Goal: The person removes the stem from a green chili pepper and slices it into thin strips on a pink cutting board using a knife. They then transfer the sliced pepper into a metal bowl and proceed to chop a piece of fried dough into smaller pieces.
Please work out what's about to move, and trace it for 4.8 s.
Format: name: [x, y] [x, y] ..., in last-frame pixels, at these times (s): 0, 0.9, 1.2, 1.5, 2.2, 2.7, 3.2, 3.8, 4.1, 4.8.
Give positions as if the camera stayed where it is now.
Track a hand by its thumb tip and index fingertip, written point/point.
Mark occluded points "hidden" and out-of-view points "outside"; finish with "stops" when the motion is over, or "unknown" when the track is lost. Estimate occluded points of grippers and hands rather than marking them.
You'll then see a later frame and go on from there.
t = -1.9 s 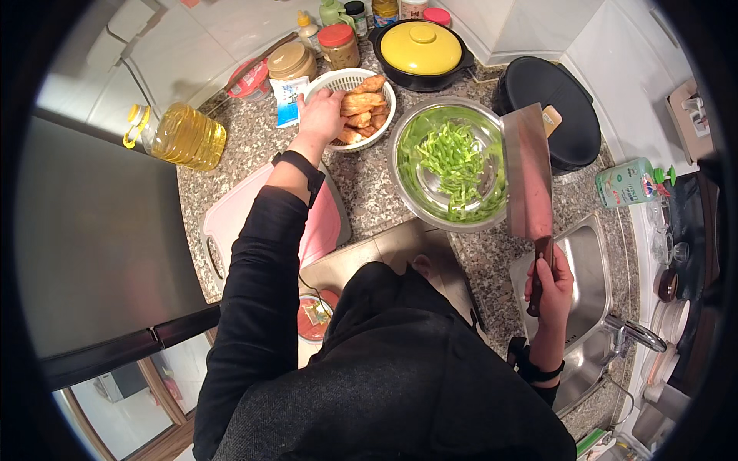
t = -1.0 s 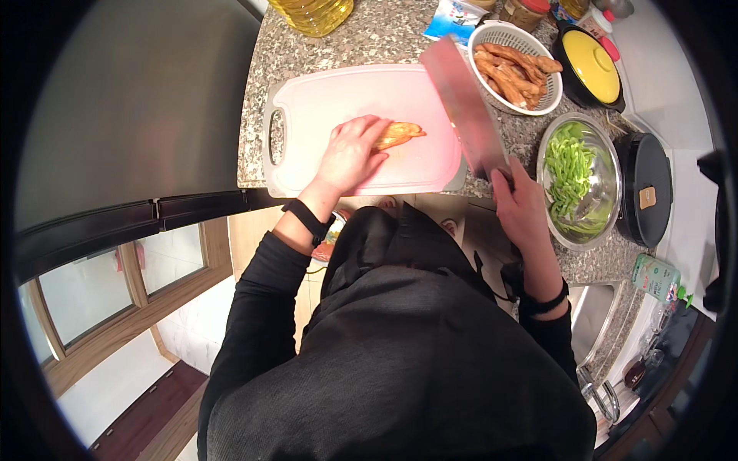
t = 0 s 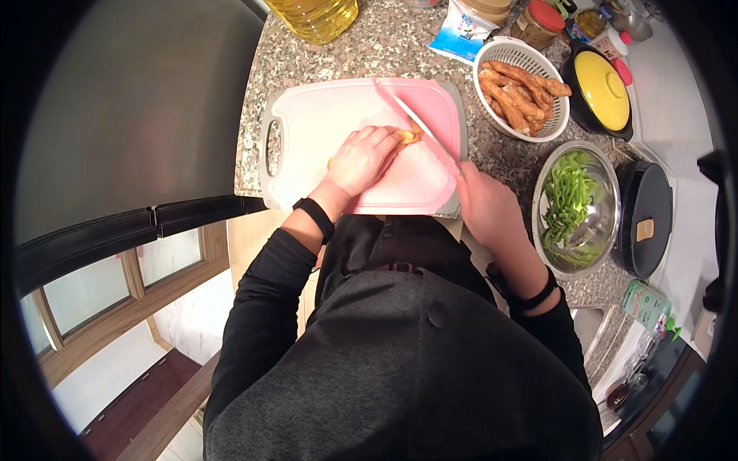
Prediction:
steel cleaver with dark wooden handle: [422, 134] [384, 120] [395, 112] [389, 146] [367, 112] [385, 152] [348, 111] [388, 149] [368, 128] [375, 141]
piece of fried dough: [386, 144] [373, 156] [367, 154] [363, 156] [361, 155] [357, 159] stops
left hand: [394, 154]/[398, 137] [397, 164]/[402, 152] [385, 162]/[387, 148] [379, 163]/[381, 149] [380, 162]/[381, 148] [373, 166]/[374, 154] [374, 167]/[375, 157] [371, 163]/[372, 152] [373, 163]/[374, 154] [369, 163]/[367, 152]
right hand: [459, 178]/[465, 175] [420, 160]/[426, 156] [426, 153]/[436, 152] [432, 193]/[444, 195] [398, 143]/[410, 144] [425, 196]/[437, 200] [387, 152]/[398, 147] [425, 193]/[439, 196] [402, 170]/[414, 171] [412, 179]/[427, 182]

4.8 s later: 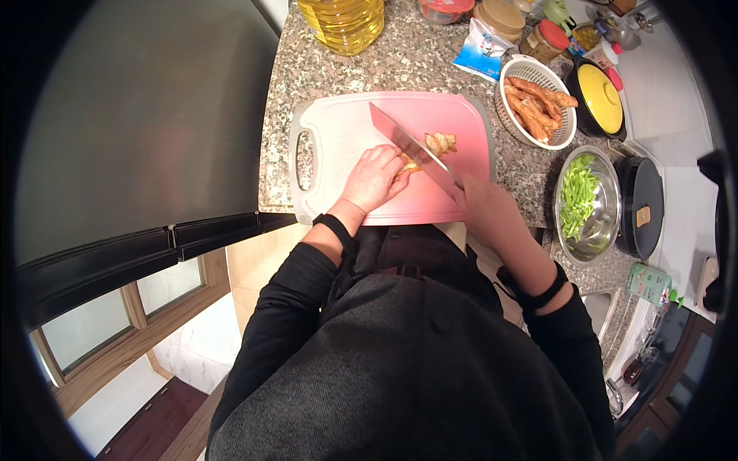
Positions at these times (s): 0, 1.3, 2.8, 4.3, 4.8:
steel cleaver with dark wooden handle: [416, 152] [417, 162] [371, 136] [369, 148] [390, 159]
left hand: [405, 174]/[402, 164] [400, 177]/[397, 167] [393, 180]/[391, 168] [384, 179]/[386, 166] [381, 177]/[382, 165]
right hand: [456, 187]/[466, 190] [455, 199]/[467, 200] [410, 173]/[417, 170] [406, 177]/[415, 172] [439, 193]/[447, 193]

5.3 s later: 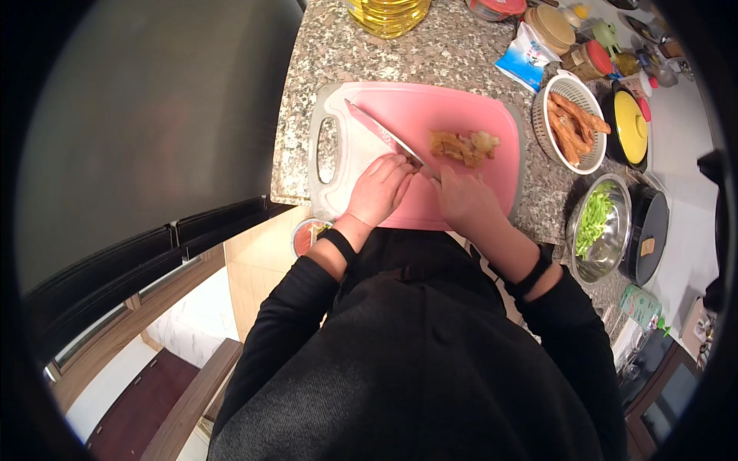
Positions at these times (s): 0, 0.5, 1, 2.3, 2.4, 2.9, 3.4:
steel cleaver with dark wooden handle: [392, 141] [414, 146] [410, 167] [532, 151] [531, 149] [512, 145] [501, 159]
piece of fried dough: [409, 166] [406, 168] [435, 149] [449, 147] stops
left hand: [410, 178]/[411, 167] [400, 181]/[398, 169] [403, 179]/[402, 172] [395, 185]/[392, 179] [399, 185]/[397, 179] outside [428, 161]/[396, 124]
right hand: [434, 182]/[446, 183] [456, 192]/[466, 194] [457, 216]/[461, 214] [541, 190]/[542, 198] [540, 188]/[542, 195] [526, 182]/[530, 188] [514, 190]/[507, 196]

